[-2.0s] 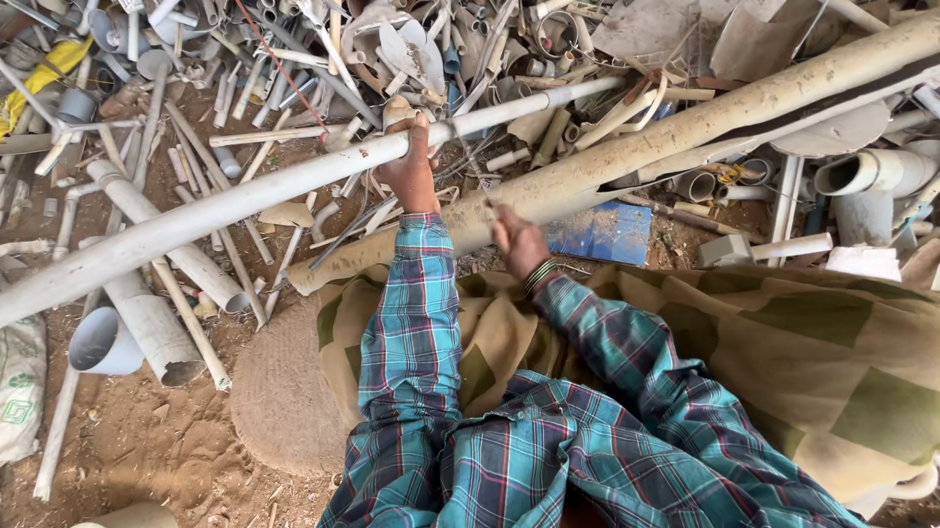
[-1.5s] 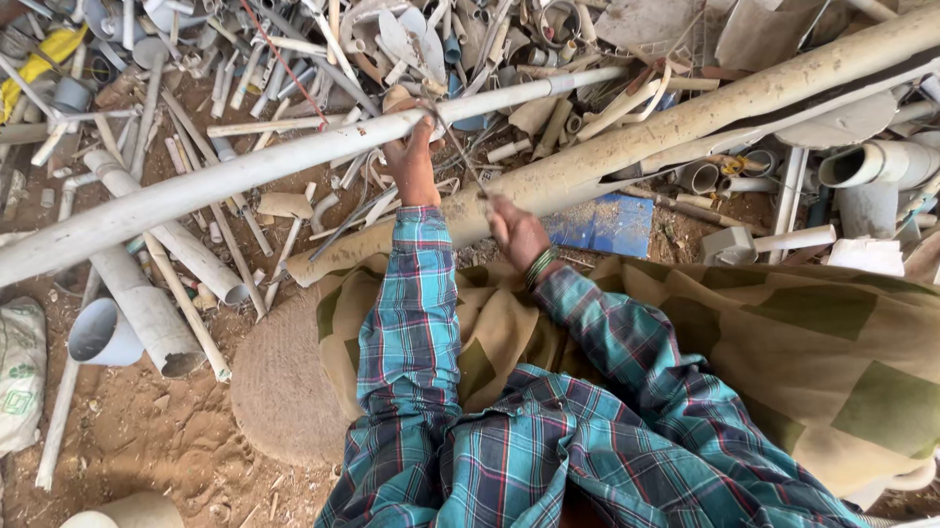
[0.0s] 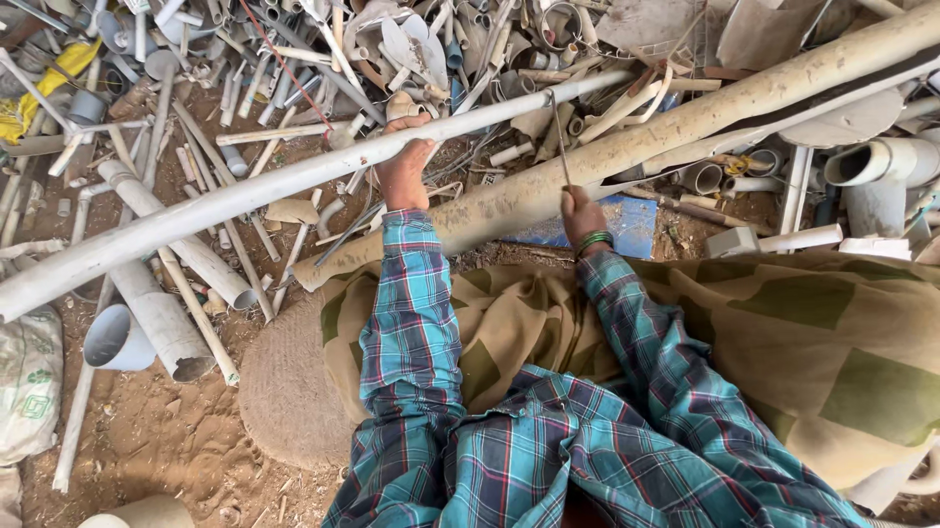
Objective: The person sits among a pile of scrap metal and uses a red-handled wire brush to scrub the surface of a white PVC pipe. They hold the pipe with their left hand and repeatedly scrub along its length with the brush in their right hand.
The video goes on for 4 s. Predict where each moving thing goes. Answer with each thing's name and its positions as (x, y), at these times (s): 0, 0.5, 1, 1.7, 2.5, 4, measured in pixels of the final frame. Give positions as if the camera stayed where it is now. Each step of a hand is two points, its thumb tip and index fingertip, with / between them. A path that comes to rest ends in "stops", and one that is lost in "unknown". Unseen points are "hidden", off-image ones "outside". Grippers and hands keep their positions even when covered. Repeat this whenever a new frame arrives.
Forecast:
red-handled scrubbing tool: (562, 150) (543, 154) (549, 151) (558, 147) (559, 158) hidden
left hand: (428, 140)/(417, 119) (437, 131)/(423, 110) (449, 118)/(441, 122) (426, 122)/(420, 122) (451, 137)/(443, 126) (423, 126)/(413, 118)
right hand: (551, 189)/(549, 183) (548, 189)/(544, 184) (524, 205)/(522, 182) (546, 191)/(542, 186) (549, 184)/(545, 176) (531, 198)/(531, 184)

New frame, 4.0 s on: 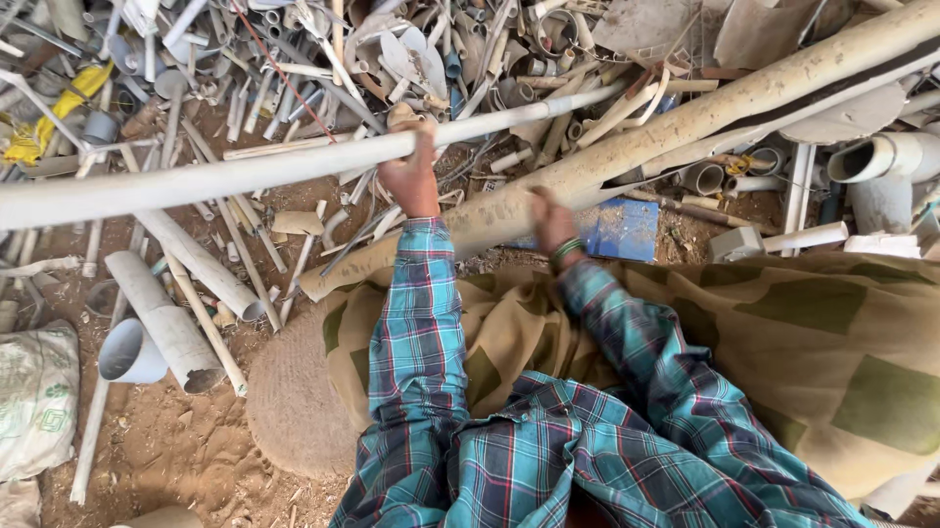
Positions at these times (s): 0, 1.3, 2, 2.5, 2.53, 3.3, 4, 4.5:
red-handled scrubbing tool: hidden (538, 166) (479, 166) (546, 158) (552, 155) hidden hidden hidden
right hand: (532, 200)/(532, 187) (536, 205)/(536, 194) (502, 216)/(496, 196) (531, 200)/(535, 185) (531, 201)/(535, 186) (501, 210)/(500, 189) (529, 204)/(527, 190) (511, 208)/(507, 187)

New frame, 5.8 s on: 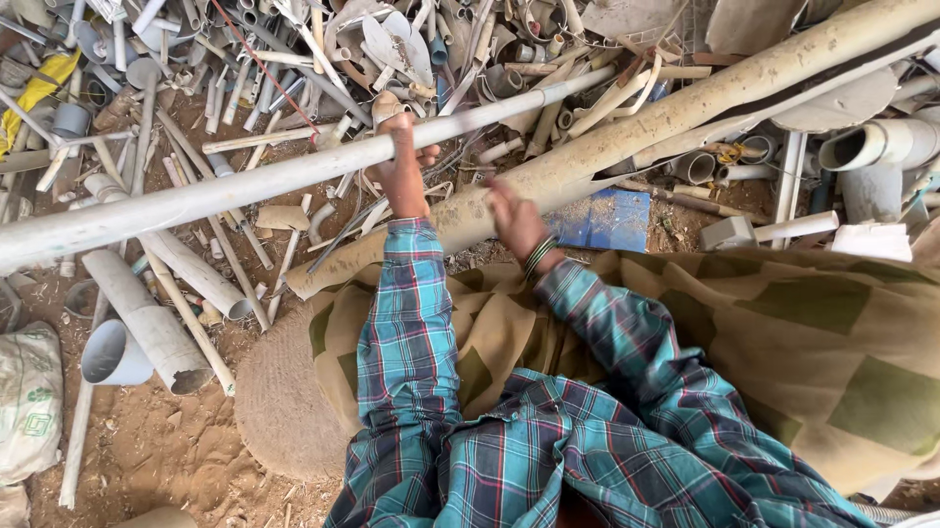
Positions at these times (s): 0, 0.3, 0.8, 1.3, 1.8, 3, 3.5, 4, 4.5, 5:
red-handled scrubbing tool: (473, 150) (549, 145) (514, 150) (477, 156) (463, 166) hidden (452, 174) (447, 168) (443, 156) (456, 160)
left hand: (401, 119)/(411, 119) (411, 122)/(403, 106) (380, 119)/(388, 132) (384, 119)/(391, 128) (400, 118)/(404, 126) (381, 121)/(382, 125) (372, 121)/(375, 126) (391, 126)/(390, 121) (388, 132)/(387, 124) (400, 131)/(397, 120)
right hand: (501, 195)/(494, 183) (538, 185)/(536, 179) (522, 191)/(521, 179) (504, 203)/(501, 187) (499, 200)/(493, 181) (523, 190)/(519, 183) (476, 210)/(477, 192) (476, 212)/(473, 197) (477, 208)/(467, 192) (487, 207)/(484, 186)

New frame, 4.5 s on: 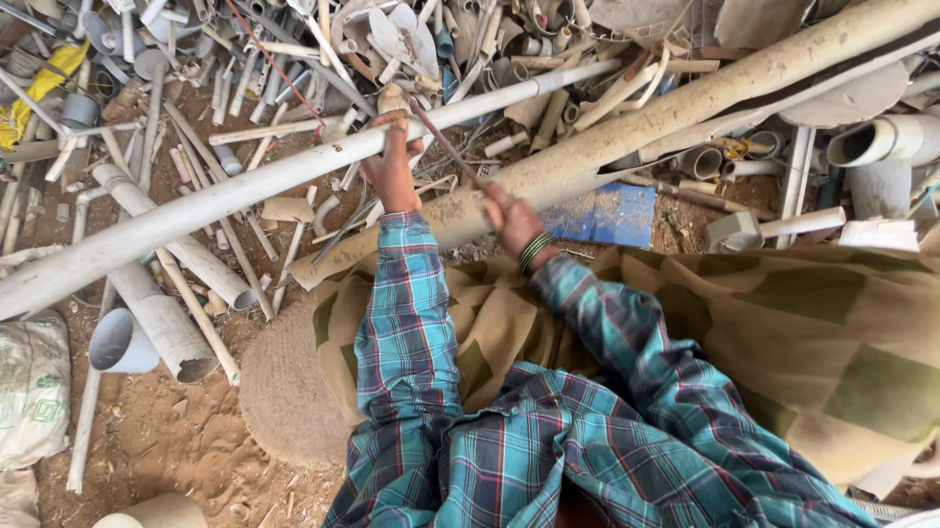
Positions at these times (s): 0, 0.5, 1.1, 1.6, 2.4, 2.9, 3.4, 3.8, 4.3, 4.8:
long white PVC pipe: (341, 153) (342, 153) (340, 146) (348, 152) (288, 136) (282, 185) (264, 167) (264, 151) (270, 140) (295, 112)
red-handled scrubbing tool: (452, 151) (465, 156) (490, 147) (511, 139) (457, 143) (500, 154) (525, 153) (517, 164) (540, 146) (541, 150)
left hand: (399, 125)/(398, 117) (411, 124)/(409, 114) (404, 121)/(402, 112) (426, 120)/(422, 120) (374, 113)/(374, 116) (367, 143)/(364, 142) (364, 139)/(363, 133) (367, 133)/(357, 123) (385, 125)/(380, 118) (391, 115)/(371, 107)
right hand: (484, 204)/(474, 188) (494, 203)/(491, 183) (526, 193)/(525, 182) (518, 197)/(521, 180) (504, 197)/(494, 172) (518, 202)/(515, 180) (532, 207)/(538, 188) (528, 211)/(530, 187) (540, 203)/(546, 193) (540, 202)/(541, 191)

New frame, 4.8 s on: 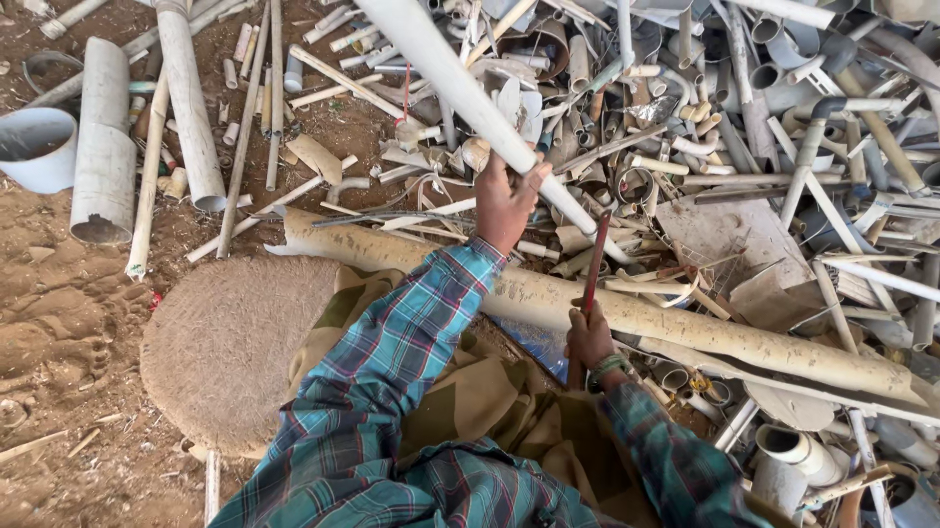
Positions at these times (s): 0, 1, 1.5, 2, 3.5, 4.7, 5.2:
long white PVC pipe: (473, 103) (515, 107) (502, 104) (457, 108) (458, 164) (525, 209) (511, 196)
red-handled scrubbing tool: (593, 270) (602, 252) (588, 247) (588, 251) (681, 214) (598, 245) (617, 235)
left hand: (545, 167)/(529, 148) (571, 183)/(567, 155) (564, 175)/(553, 152) (567, 184)/(561, 178) (370, 122)/(377, 121) (511, 178)/(519, 182) (479, 166)/(495, 169)
right hand: (566, 308)/(568, 299) (583, 299)/(578, 295) (579, 306)/(573, 300) (579, 304)/(574, 291) (644, 259)/(649, 248) (601, 298)/(612, 272) (611, 293)/(620, 263)

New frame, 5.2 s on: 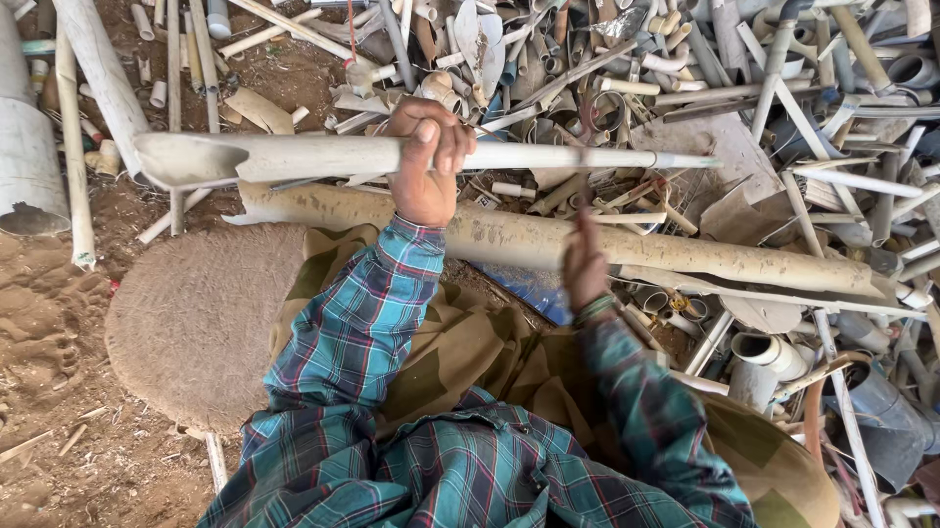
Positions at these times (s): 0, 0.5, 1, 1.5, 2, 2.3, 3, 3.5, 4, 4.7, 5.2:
long white PVC pipe: (467, 154) (464, 155) (459, 156) (447, 170) (444, 178) (444, 172) (458, 172) (475, 193) (501, 190) (523, 168) (494, 166)
red-handled scrubbing tool: (583, 179) (598, 186) (598, 171) (609, 195) (611, 195) (555, 196) (585, 179) (586, 176) (566, 177) (583, 165) (582, 193)
left hand: (428, 122)/(446, 124) (427, 126)/(445, 125) (433, 134)/(413, 108) (391, 146)/(377, 145) (404, 146)/(396, 138) (402, 145)/(396, 136) (433, 156)/(436, 151) (457, 218)/(464, 210) (466, 220)/(473, 213) (457, 148)/(462, 138) (435, 156)/(398, 114)
right hand: (581, 240)/(588, 208) (593, 235)/(601, 206) (587, 220)/(594, 202) (586, 241)/(602, 216) (588, 234)/(598, 217) (553, 239)/(563, 211) (581, 231)/(587, 203) (590, 239)/(575, 239) (575, 243)/(566, 235) (589, 212)/(574, 212) (578, 228)/(579, 213)

